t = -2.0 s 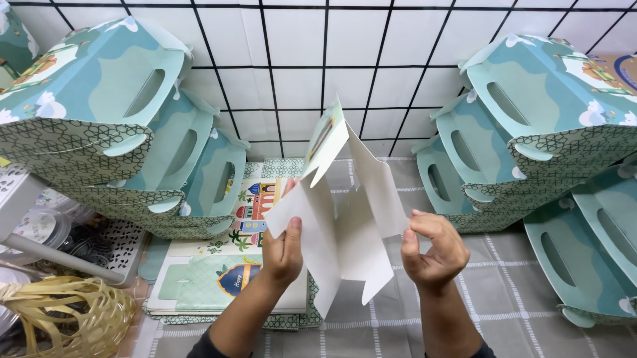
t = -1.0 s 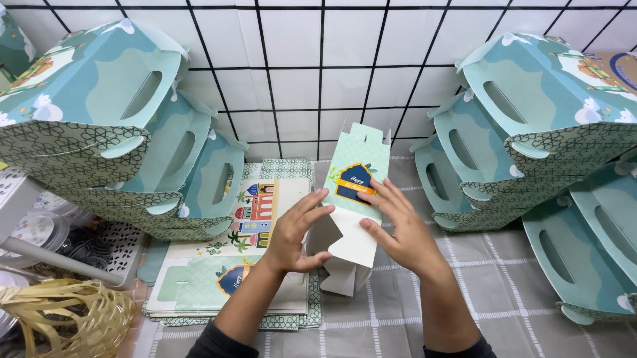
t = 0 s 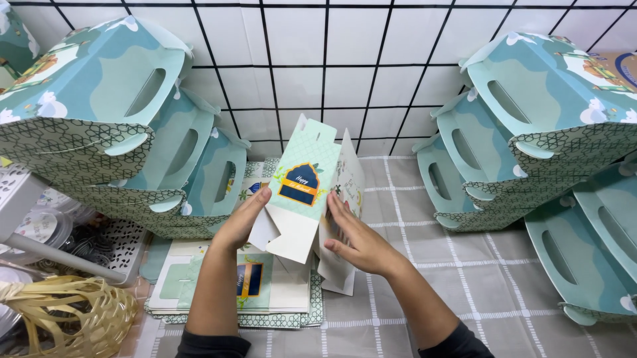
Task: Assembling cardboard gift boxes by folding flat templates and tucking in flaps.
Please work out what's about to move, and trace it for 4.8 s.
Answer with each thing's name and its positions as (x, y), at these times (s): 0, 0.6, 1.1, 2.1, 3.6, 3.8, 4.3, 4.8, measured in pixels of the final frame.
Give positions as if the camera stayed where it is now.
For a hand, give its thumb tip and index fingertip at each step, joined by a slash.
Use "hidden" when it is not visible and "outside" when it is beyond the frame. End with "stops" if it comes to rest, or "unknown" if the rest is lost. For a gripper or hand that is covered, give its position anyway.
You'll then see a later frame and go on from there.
Eid Mubarak cardboard gift box: (309, 199) (306, 205) (310, 185) (359, 200) (360, 177) (361, 178) (333, 181) (323, 195)
left hand: (264, 192)/(270, 185) (268, 211)/(272, 194) (278, 203)/(283, 184) (344, 245)/(355, 223) (289, 213)/(293, 205) (292, 223)/(298, 214) (250, 196)/(271, 193) (256, 197)/(270, 174)
right hand: (323, 244)/(329, 198) (316, 249)/(314, 214) (320, 245)/(330, 190) (352, 255)/(374, 174) (392, 196)/(450, 162) (393, 194)/(450, 161) (393, 191)/(426, 157) (401, 200)/(384, 167)

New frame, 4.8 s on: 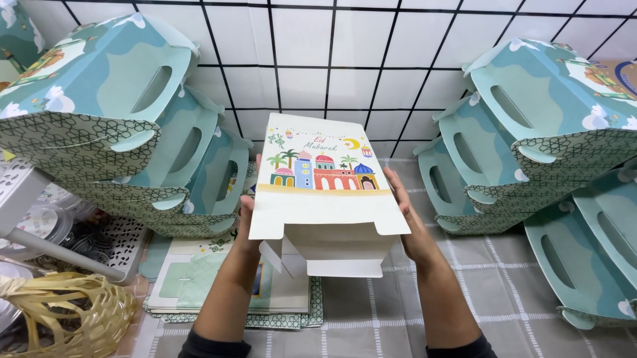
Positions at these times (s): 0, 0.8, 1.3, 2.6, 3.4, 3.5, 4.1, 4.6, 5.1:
Eid Mubarak cardboard gift box: (324, 194) (344, 195) (345, 195) (335, 196) (344, 193) (344, 193) (343, 189) stops
left hand: (257, 195)/(270, 172) (286, 196)/(279, 166) (280, 198)/(293, 183) (305, 214)/(288, 166) (282, 209)/(304, 196) (281, 212)/(303, 196) (316, 218)/(305, 193) (310, 209)/(316, 190) (309, 198)/(299, 168)
right hand: (403, 200)/(385, 167) (411, 197)/(402, 172) (442, 199)/(399, 166) (352, 254)/(377, 175) (402, 221)/(393, 198) (400, 222)/(388, 207) (389, 218)/(388, 196) (371, 210)/(371, 192) (368, 209)/(372, 188)

